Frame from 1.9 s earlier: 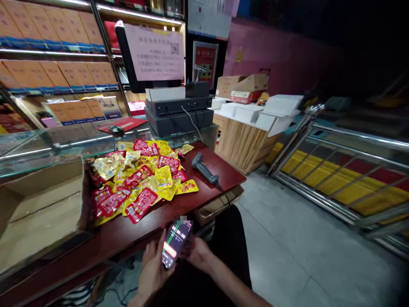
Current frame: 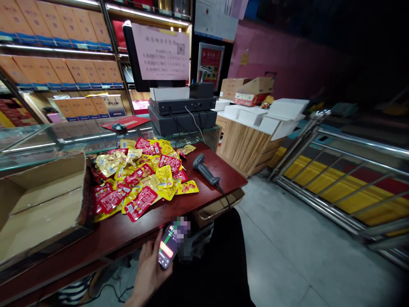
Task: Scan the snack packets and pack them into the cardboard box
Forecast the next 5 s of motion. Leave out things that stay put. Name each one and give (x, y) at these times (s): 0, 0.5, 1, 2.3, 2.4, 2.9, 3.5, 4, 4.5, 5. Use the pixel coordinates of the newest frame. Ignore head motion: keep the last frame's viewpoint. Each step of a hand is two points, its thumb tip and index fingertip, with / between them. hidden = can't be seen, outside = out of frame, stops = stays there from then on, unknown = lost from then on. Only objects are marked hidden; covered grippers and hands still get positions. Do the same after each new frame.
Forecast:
smartphone: (173, 243) (172, 241) (160, 229) hidden hidden hidden hidden hidden hidden hidden
handheld barcode scanner: (204, 170) (204, 170) (204, 170) (201, 165) (201, 165) (194, 166) (181, 171) (180, 170) (182, 170) (185, 168)
red snack packet: (169, 162) (169, 162) (169, 162) (175, 164) (175, 164) (169, 145) (168, 142) (169, 142) (168, 141) (97, 142)
left hand: (164, 258)/(160, 229) (164, 256)/(160, 230) (158, 227)/(157, 221) (170, 165)/(174, 157) (170, 166)/(174, 159) (174, 147)/(166, 149) (171, 144)/(162, 147) (171, 143)/(162, 146) (171, 143)/(162, 146) (103, 148)/(94, 151)

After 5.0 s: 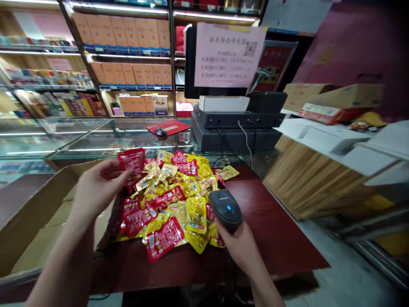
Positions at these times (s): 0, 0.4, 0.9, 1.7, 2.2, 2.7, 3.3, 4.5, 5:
handheld barcode scanner: (226, 211) (228, 209) (239, 215) (234, 218) (238, 213) (234, 213) (232, 212) (214, 204) (228, 209)
red snack packet: (132, 165) (115, 180) (95, 198) stops
yellow snack packet: (196, 213) (196, 213) (196, 213) (199, 205) (217, 184) (216, 187) (217, 187) hidden (90, 208)
left hand: (137, 171)/(129, 170) (120, 175)/(114, 174) (192, 191)/(192, 181) (197, 211)/(200, 206) (219, 193)/(210, 183) (219, 197)/(218, 187) (217, 197)/(218, 188) unknown
right hand: (213, 218)/(214, 220) (214, 215)/(216, 219) (228, 221)/(227, 223) (222, 224)/(223, 219) (224, 217)/(223, 214) (218, 217)/(220, 222) (217, 215)/(218, 221) (198, 213)/(202, 222) (211, 216)/(214, 220)

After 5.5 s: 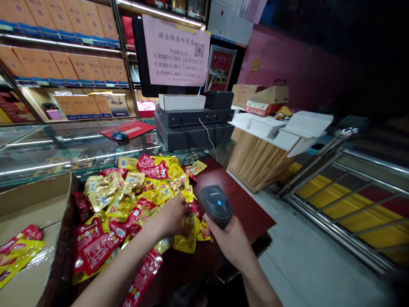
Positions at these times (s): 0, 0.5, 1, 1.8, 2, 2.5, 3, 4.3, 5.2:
handheld barcode scanner: (216, 206) (212, 209) (201, 208) (200, 208) (201, 207) (202, 208) (197, 206) (198, 207) (194, 210)
yellow snack packet: (186, 235) (183, 196) (182, 189) (182, 189) (182, 189) (183, 189) (120, 189) (38, 254) (38, 254)
gold foil snack packet: (134, 182) (134, 182) (134, 182) (134, 182) (134, 182) (134, 182) hidden (139, 179) (184, 183)
left hand: (188, 237)/(190, 216) (183, 200)/(181, 188) (187, 194)/(178, 187) (187, 194)/(180, 188) (187, 193)/(180, 189) (188, 194)/(180, 188) (126, 188)/(120, 177) (149, 185)/(137, 182) (190, 196)/(186, 187)
right hand: (203, 214)/(205, 219) (201, 217)/(203, 221) (189, 217)/(191, 218) (189, 217)/(191, 219) (189, 217)/(191, 220) (190, 216)/(192, 221) (183, 217)/(187, 218) (185, 217)/(187, 215) (181, 218)/(182, 214)

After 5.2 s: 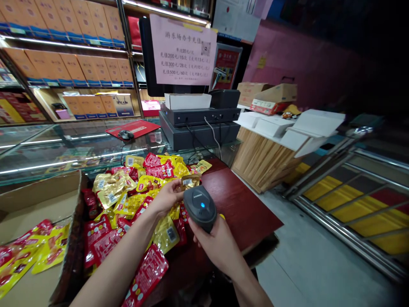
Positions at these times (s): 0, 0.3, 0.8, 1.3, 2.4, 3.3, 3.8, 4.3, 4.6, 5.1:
handheld barcode scanner: (201, 209) (199, 208) (199, 208) (200, 208) (192, 186) (201, 212) (190, 206) (186, 203) (185, 189) (186, 189)
gold foil snack packet: (190, 182) (189, 182) (189, 182) (189, 181) outside stops
pale gold snack packet: (166, 234) (166, 234) (166, 234) (166, 234) (166, 234) (158, 208) (169, 180) (167, 183) (161, 176) (164, 168)
left hand: (197, 195)/(192, 186) (195, 194)/(192, 187) (195, 194)/(192, 187) (194, 194)/(194, 186) (141, 216)/(135, 216) (164, 208)/(160, 196) (171, 186)/(164, 177) (171, 190)/(165, 181) (169, 182)/(164, 174) (168, 174)/(162, 167)

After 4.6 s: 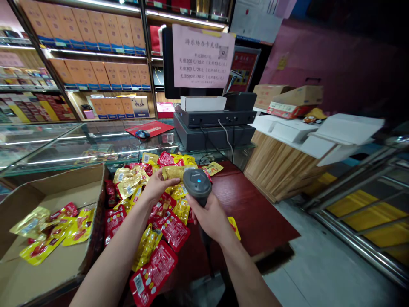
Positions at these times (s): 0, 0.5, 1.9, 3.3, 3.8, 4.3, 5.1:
handheld barcode scanner: (197, 187) (198, 187) (193, 186) (201, 188) (190, 195) (183, 199) (183, 198)
pale gold snack packet: (174, 173) (178, 166) (79, 206) stops
red snack packet: (162, 209) (162, 209) (162, 209) (170, 173) (172, 164) stops
left hand: (182, 179)/(177, 172) (181, 172)/(175, 165) (80, 178)/(69, 174) (174, 162)/(179, 170) (174, 162)/(172, 164) (172, 161)/(169, 163) (173, 163)/(167, 163)
right hand: (186, 195)/(186, 192) (187, 194)/(187, 191) (180, 194)/(181, 195) (191, 196)/(192, 194) (181, 202)/(181, 194) (175, 210)/(174, 199) (176, 210)/(175, 200)

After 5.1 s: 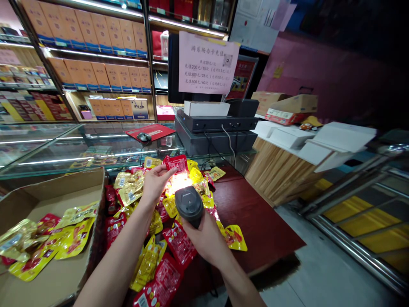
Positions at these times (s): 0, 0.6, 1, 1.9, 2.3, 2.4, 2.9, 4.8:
handheld barcode scanner: (189, 206) (196, 203) (184, 203) (214, 200) (210, 199) (208, 198) (200, 198) (202, 197)
red snack packet: (177, 171) (160, 170) (37, 208) (69, 256) (69, 256) (69, 256) (69, 256) hidden
yellow snack packet: (170, 206) (170, 206) (170, 206) (185, 196) (183, 193) (183, 187) (185, 177) hidden
left hand: (179, 169)/(172, 169) (161, 168)/(156, 167) (39, 207)/(29, 203) (181, 203)/(179, 190) (177, 196)/(175, 196) (181, 191)/(176, 190) (193, 186)/(186, 178) unknown
right hand: (182, 218)/(180, 208) (185, 215)/(186, 208) (175, 214)/(176, 206) (204, 208)/(207, 211) (200, 207)/(204, 209) (197, 208)/(201, 209) (191, 208)/(191, 207) (191, 206)/(191, 206)

